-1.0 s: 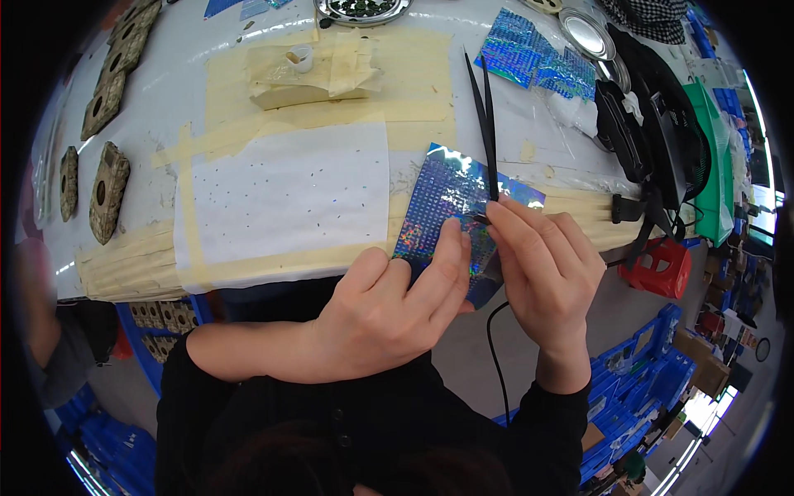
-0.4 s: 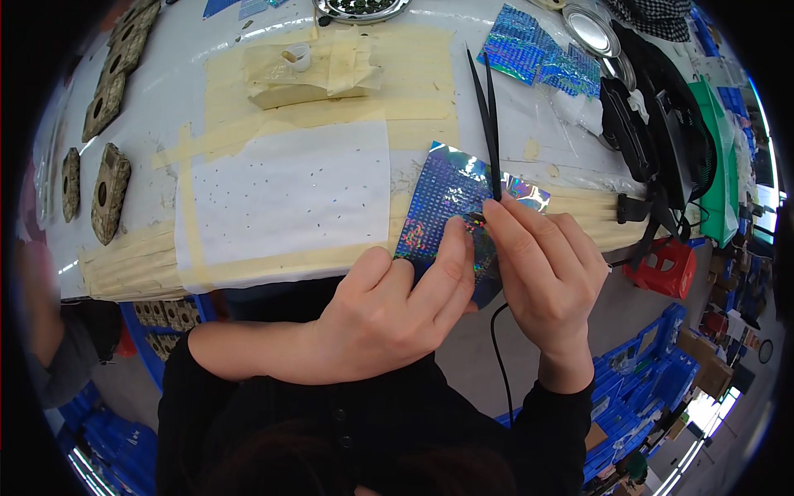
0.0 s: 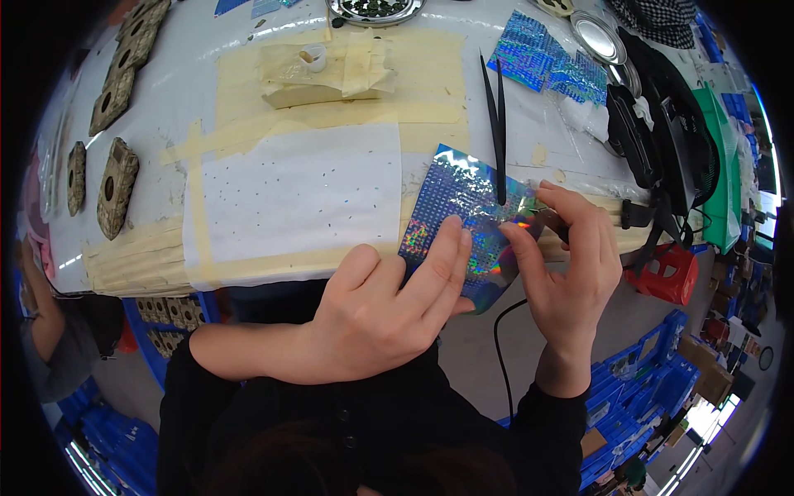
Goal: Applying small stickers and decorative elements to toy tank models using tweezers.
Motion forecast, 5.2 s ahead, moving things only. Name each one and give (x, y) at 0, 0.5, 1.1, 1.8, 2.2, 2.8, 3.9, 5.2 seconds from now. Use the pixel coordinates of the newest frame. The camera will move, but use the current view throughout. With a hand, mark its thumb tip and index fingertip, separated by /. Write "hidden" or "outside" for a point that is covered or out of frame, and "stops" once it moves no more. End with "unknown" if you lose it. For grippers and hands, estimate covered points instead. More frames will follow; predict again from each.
black tweezers: (498, 134) (510, 112) stops
small gray metal hand tool: (548, 219) (553, 178) (483, 214) (477, 215) (478, 214) hidden hidden hidden
left hand: (452, 294)/(454, 238) (472, 315)/(456, 239) (475, 307)/(453, 241) (471, 307)/(452, 240) (473, 308)/(454, 240) (472, 307)/(452, 239) (470, 304)/(451, 240) (465, 303)/(450, 240)
right hand: (507, 226)/(545, 197) (522, 180)/(546, 156) (502, 227)/(499, 201) (504, 233)/(496, 201) (502, 244)/(495, 201) (499, 251)/(495, 201) (502, 249)/(498, 204) (502, 248)/(495, 209)

